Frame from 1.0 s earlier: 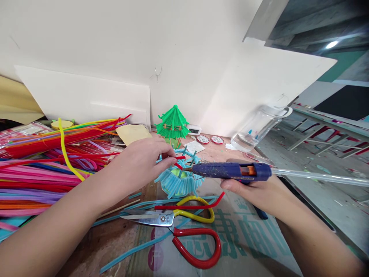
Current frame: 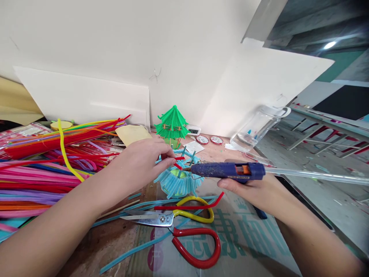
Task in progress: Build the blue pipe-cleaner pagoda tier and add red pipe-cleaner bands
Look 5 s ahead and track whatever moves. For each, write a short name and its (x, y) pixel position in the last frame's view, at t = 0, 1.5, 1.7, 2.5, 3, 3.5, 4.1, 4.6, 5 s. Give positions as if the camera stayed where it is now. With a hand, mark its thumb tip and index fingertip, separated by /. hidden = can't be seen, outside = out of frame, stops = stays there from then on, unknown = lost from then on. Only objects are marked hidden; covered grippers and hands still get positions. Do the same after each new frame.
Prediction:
dark blue hot glue gun: (229, 171) (249, 164) (249, 165) (267, 132) (205, 141) stops
short red pipe-cleaner band: (178, 163) (179, 163) (179, 163) (177, 162) (177, 159) (179, 162) (188, 164) (185, 168) (183, 167)
left hand: (174, 158)/(172, 160) (175, 159)/(172, 162) (175, 159)/(171, 162) (174, 156)/(170, 158) (174, 152)/(171, 156) (174, 156)/(170, 160) (184, 162)/(179, 169) (177, 162)/(179, 163) (176, 162)/(177, 165)
right hand: (215, 179)/(209, 172) (228, 175)/(218, 169) (228, 174)/(218, 168) (243, 137)/(234, 147) (202, 145)/(202, 143) (224, 155)/(224, 155) (195, 165)/(194, 165) (196, 166)/(196, 169) (192, 167)/(193, 168)

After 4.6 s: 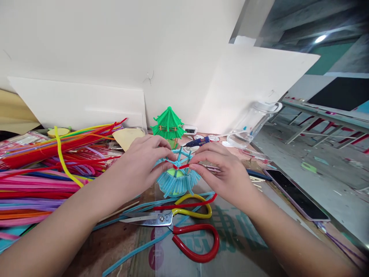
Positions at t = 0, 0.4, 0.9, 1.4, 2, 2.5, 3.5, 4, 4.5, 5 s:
blue pipe-cleaner pagoda tier: (179, 177) (179, 177) (179, 177) (184, 175) (185, 173) (183, 175) (180, 175) (178, 177) stops
left hand: (172, 162)/(175, 163) (171, 162)/(173, 165) (171, 162)/(172, 165) (184, 164)/(184, 161) (184, 165)/(187, 162) (185, 166)/(185, 163) (177, 166)/(179, 161) (172, 163)/(175, 164) stops
right hand: (190, 165)/(190, 167) (187, 165)/(188, 167) (190, 165)/(185, 165) (199, 160)/(198, 161) (203, 159)/(198, 162) (186, 170)/(183, 169) (202, 157)/(197, 156) (187, 166)/(181, 163) (184, 166)/(181, 168) (187, 164)/(181, 163)

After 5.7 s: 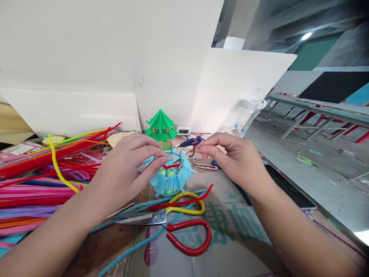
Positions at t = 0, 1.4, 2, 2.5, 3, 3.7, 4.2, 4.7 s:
scissors with red and yellow handles: (166, 218) (168, 221) (171, 223) (180, 230) (212, 210) (199, 176) stops
long red pipe cleaner: (183, 203) (183, 203) (190, 198) (198, 225) stops
left hand: (164, 159)/(166, 160) (160, 182)/(157, 148) (160, 179)/(160, 149) (159, 178)/(159, 150) unknown
right hand: (199, 145)/(198, 152) (188, 229)/(184, 224) (198, 224)/(167, 210) (201, 275)/(164, 221) (201, 236)/(194, 195) (193, 190)/(196, 172) (189, 189)/(194, 172) (190, 188)/(194, 169)

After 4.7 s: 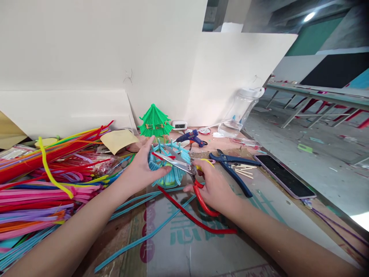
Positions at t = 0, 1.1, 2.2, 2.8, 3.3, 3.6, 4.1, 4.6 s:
scissors with red and yellow handles: (193, 171) (193, 171) (211, 174) (202, 193) (190, 211) (188, 207) stops
left hand: (171, 165)/(153, 137) (171, 166)/(154, 138) (149, 156)/(153, 146) (144, 159)/(140, 168) (120, 156)/(134, 151) (127, 168)/(133, 165) (143, 170)/(142, 172) (114, 126)/(108, 133)
right hand: (186, 183)/(190, 164) (187, 183)/(187, 165) (208, 181)/(204, 164) (205, 202)/(195, 185) (203, 222)/(186, 205) (200, 222)/(184, 203) (203, 219)/(185, 201) (201, 219)/(184, 199)

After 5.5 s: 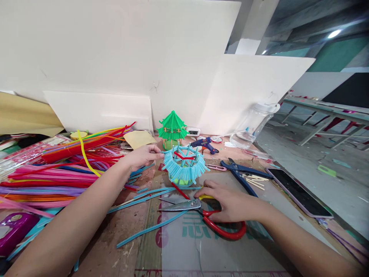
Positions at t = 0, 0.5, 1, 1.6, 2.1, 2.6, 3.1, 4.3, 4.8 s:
left hand: (169, 156)/(159, 155) (158, 156)/(155, 155) (153, 144)/(146, 149) (158, 146)/(149, 154) (183, 157)/(188, 148) (193, 164)/(195, 141) (190, 164)/(186, 171) (173, 144)/(173, 146) (202, 167)/(208, 171)
right hand: (212, 219)/(195, 199) (211, 218)/(195, 199) (206, 208)/(202, 208) (145, 182)/(140, 171) (210, 169)/(196, 158) (202, 161)/(195, 163) (219, 154)/(220, 158) (230, 169)/(227, 180) (203, 169)/(191, 161)

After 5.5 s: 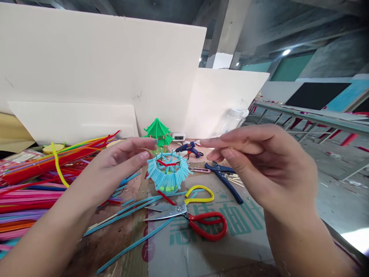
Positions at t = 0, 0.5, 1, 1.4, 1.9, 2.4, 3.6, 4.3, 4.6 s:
left hand: (152, 153)/(155, 145) (153, 152)/(155, 144) (162, 162)/(167, 158) (164, 162)/(167, 160) (161, 156)/(162, 159) (159, 157)/(162, 157) (165, 169)/(166, 165) (169, 169)/(168, 164) (166, 168)/(172, 160)
right hand: (225, 150)/(223, 141) (256, 160)/(245, 153) (185, 149)/(182, 148) (179, 159)/(172, 160) (176, 164)/(168, 165) (178, 163)/(176, 159) (171, 169)/(168, 168) (180, 163)/(181, 165) (177, 166)/(174, 159)

